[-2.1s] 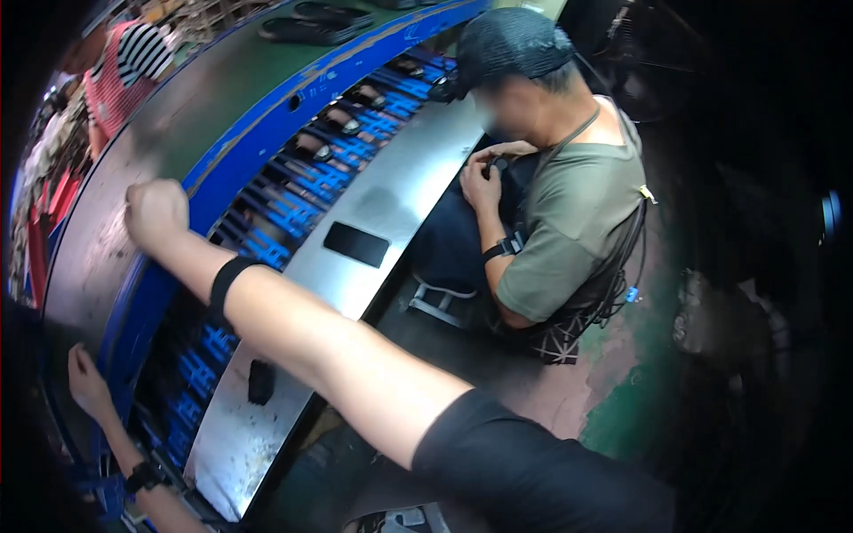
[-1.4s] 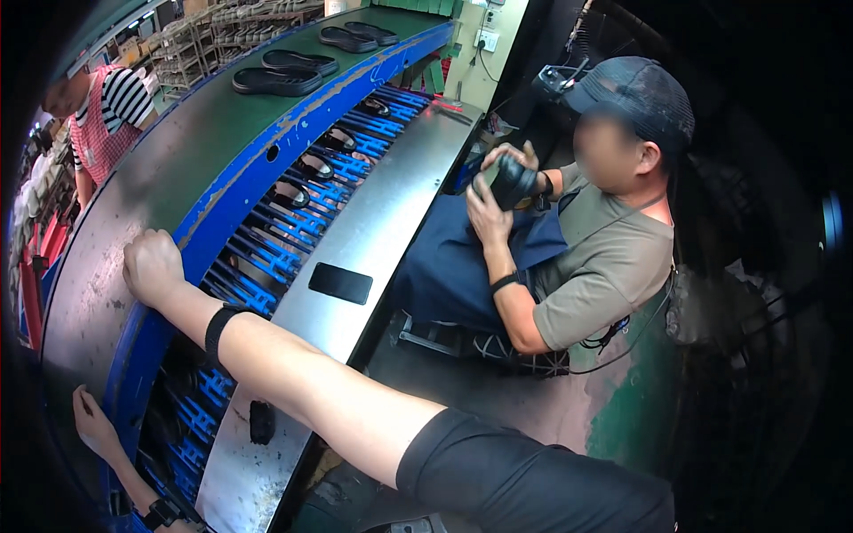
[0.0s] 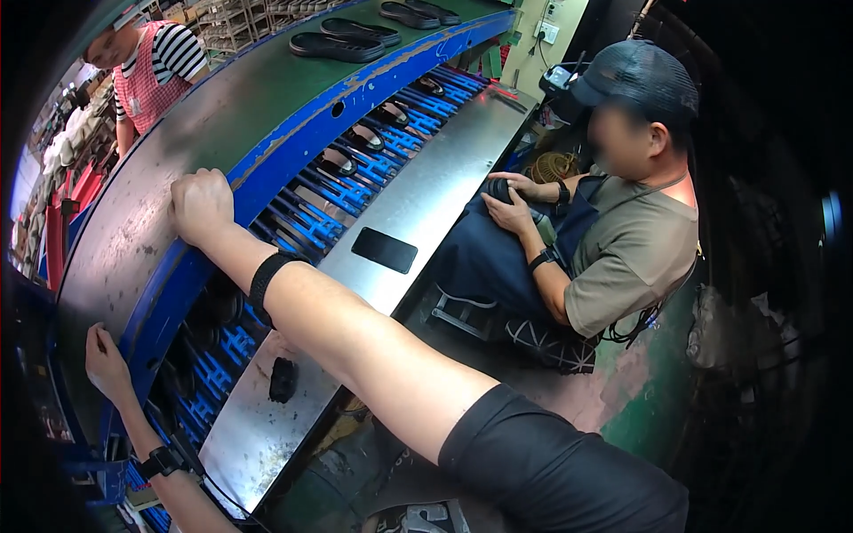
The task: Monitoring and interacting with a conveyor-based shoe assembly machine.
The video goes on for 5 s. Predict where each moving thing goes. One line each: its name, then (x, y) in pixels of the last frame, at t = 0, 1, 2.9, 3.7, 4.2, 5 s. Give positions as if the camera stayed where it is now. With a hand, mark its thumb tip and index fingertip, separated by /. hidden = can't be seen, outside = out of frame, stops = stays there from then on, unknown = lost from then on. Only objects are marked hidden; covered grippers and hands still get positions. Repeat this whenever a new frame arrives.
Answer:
left hand: (99, 329)/(97, 324) (102, 333)/(103, 331) (108, 332)/(110, 330) (96, 333)/(96, 328) (85, 341)/(84, 336) (92, 332)/(92, 328)
right hand: (177, 202)/(183, 203) (179, 201)/(187, 203) (181, 201)/(190, 201) (175, 205)/(175, 208) (163, 211)/(164, 212) (170, 209)/(172, 211)

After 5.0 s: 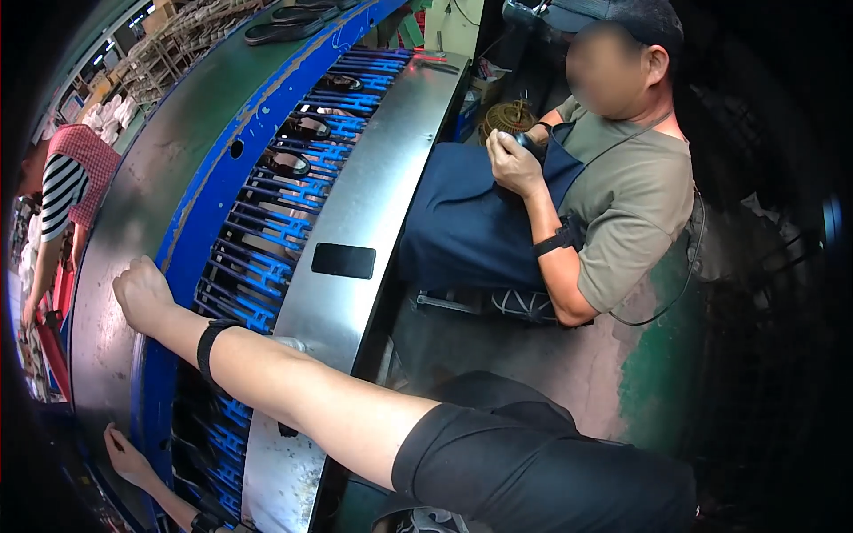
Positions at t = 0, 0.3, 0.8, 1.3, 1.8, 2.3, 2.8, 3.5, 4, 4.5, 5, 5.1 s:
left hand: (111, 428)/(110, 423) (112, 432)/(110, 427) (114, 431)/(112, 425) (114, 428)/(112, 422) (114, 427)/(112, 423) (116, 425)/(114, 421) (121, 423)/(123, 423) (122, 417)/(127, 420) (125, 401)/(130, 406) (118, 421)/(118, 419) stops
right hand: (129, 298)/(131, 299) (129, 303)/(129, 303) (128, 297)/(129, 296) (129, 296)/(130, 295) (130, 297)/(131, 295) (130, 291)/(133, 290) (135, 288)/(140, 282) (135, 287)/(142, 281) (148, 272)/(154, 268) (133, 293)/(136, 291) stops

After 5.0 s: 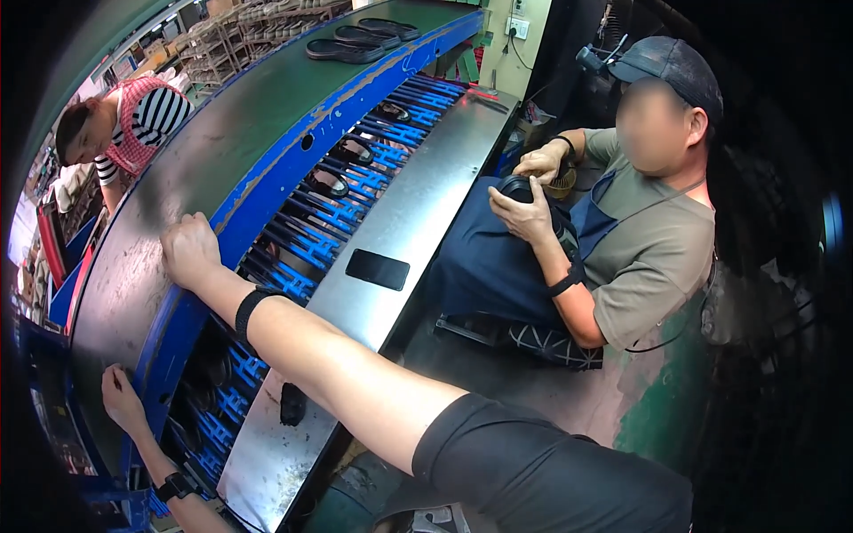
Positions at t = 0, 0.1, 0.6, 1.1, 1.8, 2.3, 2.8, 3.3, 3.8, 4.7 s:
right hand: (169, 250)/(173, 251) (167, 250)/(172, 251) (164, 252)/(169, 254) (165, 251)/(171, 253) (163, 252)/(171, 252) (170, 248)/(179, 246) (172, 240)/(164, 211) (176, 243)/(178, 229) (171, 244)/(183, 240) (174, 241)/(174, 214)

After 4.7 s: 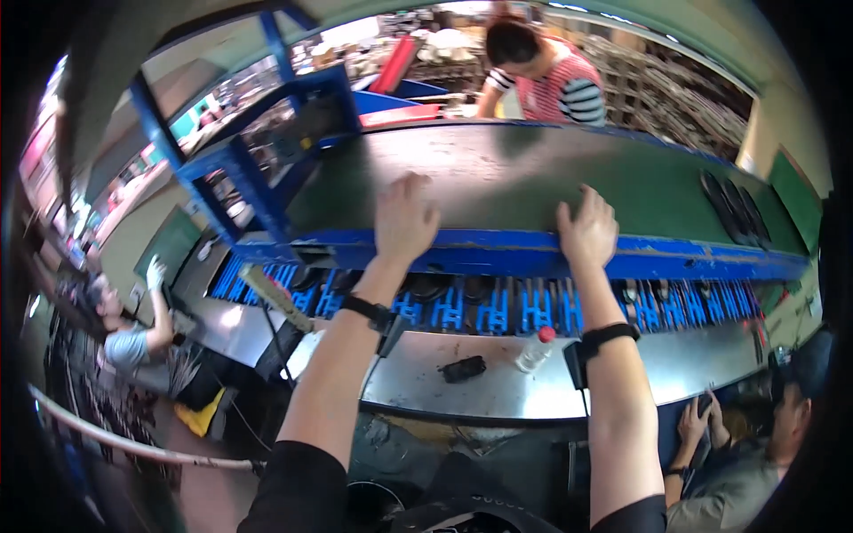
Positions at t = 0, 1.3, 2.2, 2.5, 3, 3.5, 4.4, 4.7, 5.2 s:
left hand: (424, 206)/(417, 182) (438, 202)/(431, 212) (435, 202)/(430, 211) (436, 202)/(431, 212) (425, 206)/(417, 218) stops
right hand: (559, 204)/(576, 190) (571, 202)/(582, 208) (571, 202)/(582, 209) (572, 202)/(583, 209) (559, 208)/(566, 214) stops

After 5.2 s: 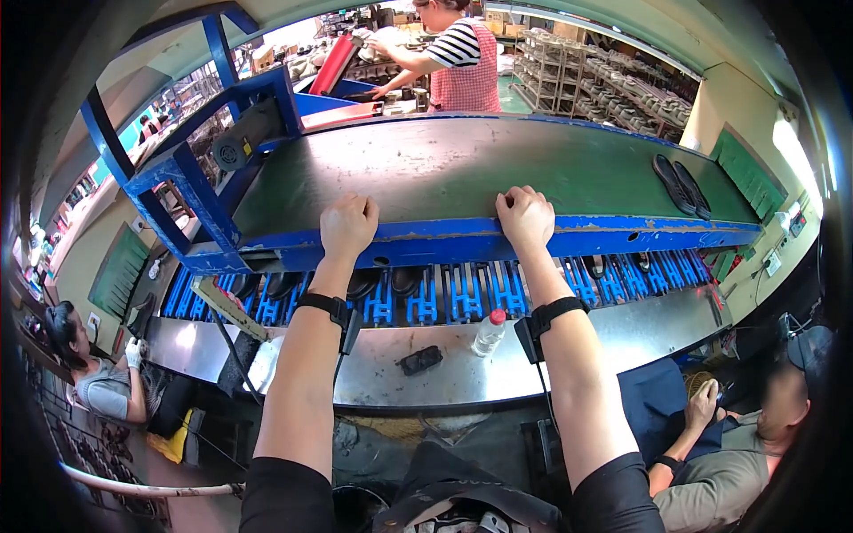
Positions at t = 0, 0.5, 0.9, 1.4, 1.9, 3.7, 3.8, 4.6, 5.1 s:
left hand: (369, 200)/(362, 213) (369, 200)/(361, 213) (366, 200)/(358, 212) (360, 198)/(351, 210) (362, 192)/(349, 204) (369, 191)/(358, 201) (369, 192)/(359, 201) (369, 191)/(366, 188) (363, 190)/(362, 179)

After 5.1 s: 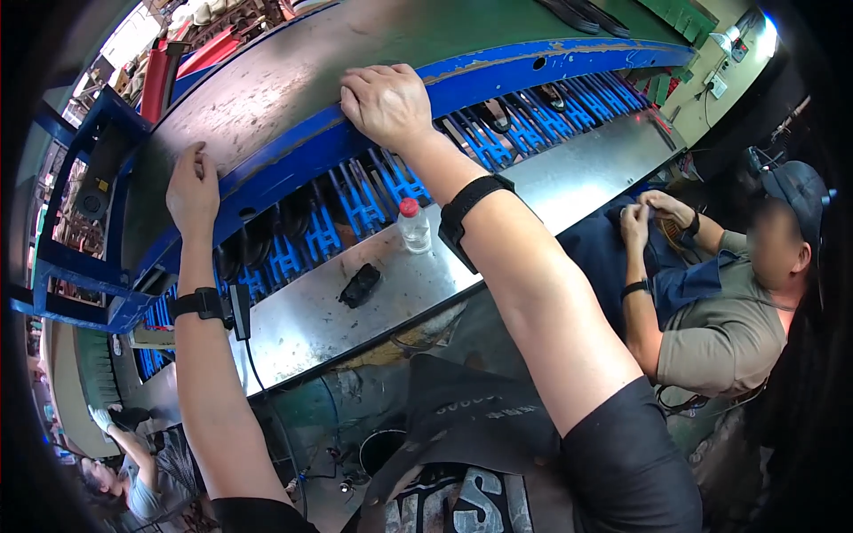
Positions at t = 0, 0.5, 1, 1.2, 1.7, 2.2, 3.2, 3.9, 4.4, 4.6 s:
left hand: (203, 154)/(199, 143) (206, 155)/(207, 150) (206, 153)/(207, 153) (206, 156)/(207, 155) (205, 154)/(206, 160) (204, 156)/(204, 149) (197, 159)/(197, 155) stops

